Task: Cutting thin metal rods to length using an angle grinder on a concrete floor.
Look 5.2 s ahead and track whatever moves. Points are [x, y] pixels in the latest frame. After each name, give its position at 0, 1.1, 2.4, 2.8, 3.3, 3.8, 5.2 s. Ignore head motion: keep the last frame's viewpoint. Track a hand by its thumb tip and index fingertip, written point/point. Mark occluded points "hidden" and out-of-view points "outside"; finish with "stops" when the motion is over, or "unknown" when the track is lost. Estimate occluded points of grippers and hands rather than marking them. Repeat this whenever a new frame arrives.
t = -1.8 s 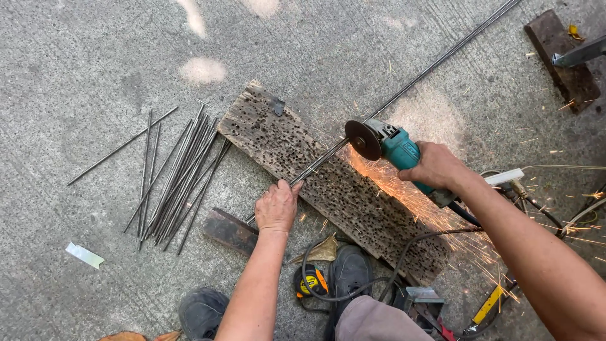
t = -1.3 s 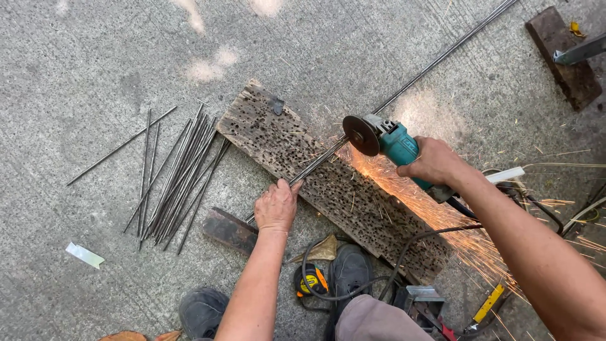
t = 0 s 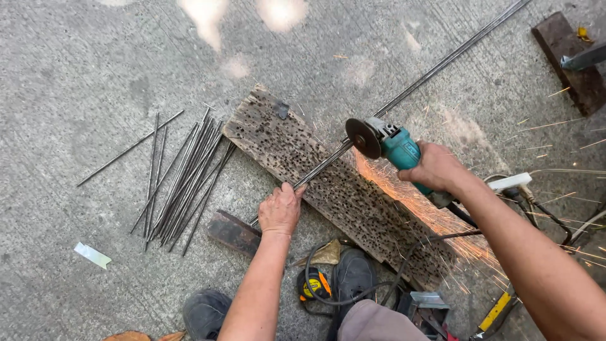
teal angle grinder: [401, 151] [417, 149] [431, 158] [449, 146] [454, 153] [448, 153] [437, 146]
bundle of long thin metal rods: [400, 99] [421, 79] [421, 79] [421, 79] [423, 78] [416, 78] [388, 119]
short thin metal rod: hidden hidden [470, 178] [420, 137] [376, 100] [382, 99] [300, 180]
short cut metal rod pieces: hidden [215, 155] [162, 174] stops
left hand: [303, 189]/[287, 196] [214, 187]/[203, 190] [424, 222]/[410, 203] [360, 174]/[350, 178] [359, 134]/[348, 127] [355, 124]/[348, 123] [290, 195]/[283, 195]
right hand: [394, 180]/[413, 162] [415, 168]/[425, 159] [430, 157]/[419, 162] [442, 148]/[432, 153] [431, 166]/[435, 169] [417, 158]/[431, 171] [334, 159]/[330, 174]

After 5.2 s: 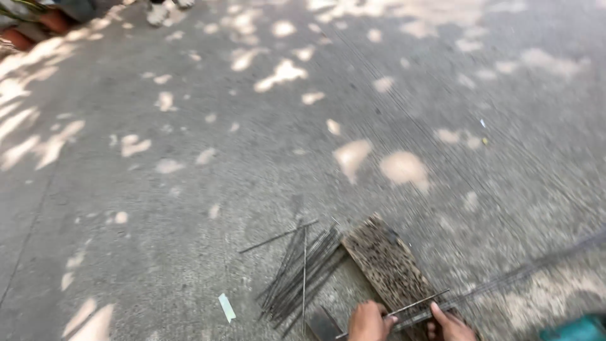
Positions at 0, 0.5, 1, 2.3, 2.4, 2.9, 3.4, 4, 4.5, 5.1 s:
bundle of long thin metal rods: [502, 279] [507, 267] [511, 255] outside outside outside [507, 288] stops
short thin metal rod: [402, 309] hidden hidden [415, 270] [418, 269] [413, 262] [433, 243] outside outside outside

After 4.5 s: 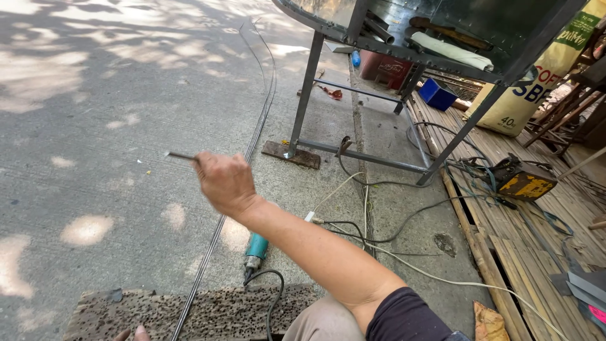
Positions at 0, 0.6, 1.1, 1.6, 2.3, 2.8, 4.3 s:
bundle of long thin metal rods: [241, 175] [241, 175] [241, 175] [241, 175] [241, 175] [172, 268] [166, 269]
short thin metal rod: [187, 157] [217, 177] [229, 299] [215, 335] [200, 303] [198, 304] [194, 303]
right hand: [198, 161]/[201, 160] [207, 200]/[212, 215] [219, 304]/[224, 313] [215, 317]/[222, 325] [196, 336]/outside [218, 325]/[224, 312] [216, 326]/[221, 312]

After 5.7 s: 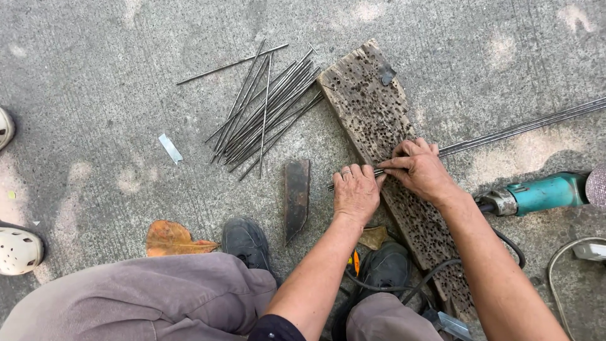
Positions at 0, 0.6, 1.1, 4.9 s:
bundle of long thin metal rods: [483, 140] [553, 121] [537, 124] outside
short thin metal rod: [383, 170] [394, 168] [405, 165] hidden
left hand: [385, 180]/[364, 175] [375, 177]/[356, 181] [374, 178]/[355, 183] unknown
right hand: [387, 171]/[384, 168] [420, 159]/[427, 153] [448, 148]/[450, 155] unknown

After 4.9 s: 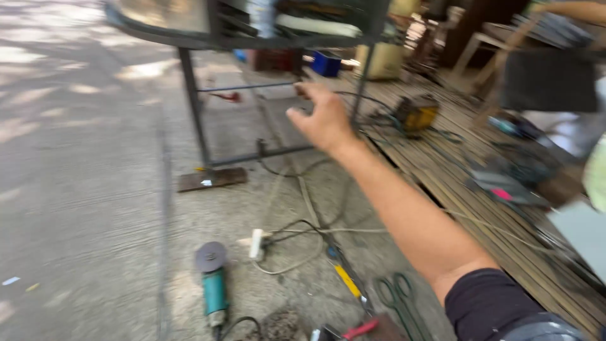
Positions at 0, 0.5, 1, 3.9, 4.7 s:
short thin metal rod: hidden hidden outside outside [112, 196]
right hand: [290, 112]/[295, 87] [463, 234]/[471, 223] [247, 325]/[220, 270] [302, 83]/[309, 80] [273, 70]/[272, 69]

